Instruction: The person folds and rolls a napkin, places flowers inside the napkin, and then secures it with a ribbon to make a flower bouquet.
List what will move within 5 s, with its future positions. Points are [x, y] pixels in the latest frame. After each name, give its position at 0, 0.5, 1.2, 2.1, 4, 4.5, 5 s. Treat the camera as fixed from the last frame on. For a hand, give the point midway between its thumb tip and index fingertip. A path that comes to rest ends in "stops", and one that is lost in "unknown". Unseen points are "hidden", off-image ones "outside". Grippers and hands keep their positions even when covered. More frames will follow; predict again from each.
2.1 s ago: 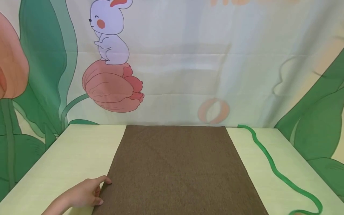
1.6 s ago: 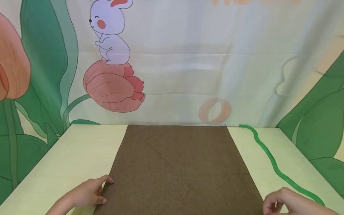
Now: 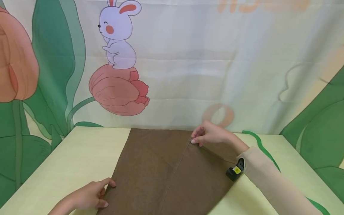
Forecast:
brown cloth napkin: [173, 172] [167, 170] [158, 164] [153, 166] [156, 163] [157, 163] [164, 166]
left hand: [117, 189] [117, 190] [117, 191] [113, 198] unknown
right hand: [191, 139] [172, 130] [157, 115] [149, 122] [216, 135] [218, 139] [233, 154]

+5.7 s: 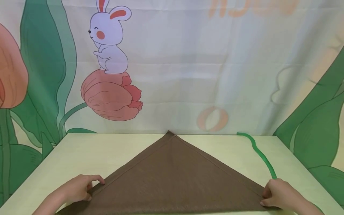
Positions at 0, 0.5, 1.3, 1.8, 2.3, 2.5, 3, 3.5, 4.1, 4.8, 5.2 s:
brown cloth napkin: [171, 181] [176, 186] [176, 186] [175, 185] [175, 185] [175, 184] [173, 183] [173, 182] [172, 181] [169, 182] [168, 182]
left hand: [103, 185] [105, 185] [111, 186] [114, 184] [112, 184] [113, 184] [113, 184] [112, 183] [112, 182] stops

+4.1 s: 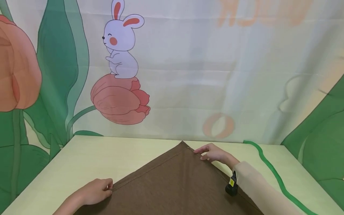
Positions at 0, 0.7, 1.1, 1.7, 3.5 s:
left hand: [118, 185] [115, 184] [115, 184] [116, 183] [94, 197]
right hand: [196, 152] [191, 145] [192, 148] [194, 148] [270, 203]

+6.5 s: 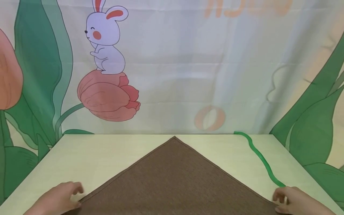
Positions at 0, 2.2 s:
left hand: [98, 190] [127, 210]
right hand: [259, 196] [234, 210]

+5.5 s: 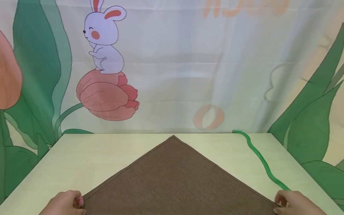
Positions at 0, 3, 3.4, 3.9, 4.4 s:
left hand: [92, 202] [101, 196] [106, 196] [114, 199] [106, 198]
right hand: [261, 198] [103, 200] [109, 198] [113, 198] [110, 199]

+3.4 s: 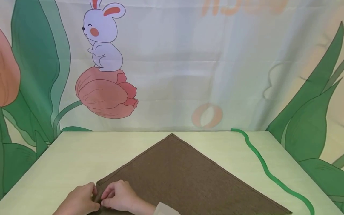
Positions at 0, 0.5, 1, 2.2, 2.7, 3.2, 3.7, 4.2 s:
left hand: [105, 193] [112, 196] [105, 195] [102, 192] [103, 196] [101, 196] [101, 194] [102, 194]
right hand: [108, 195] [111, 195] [109, 197] [103, 196] [105, 197] [105, 195] [103, 196] [101, 196]

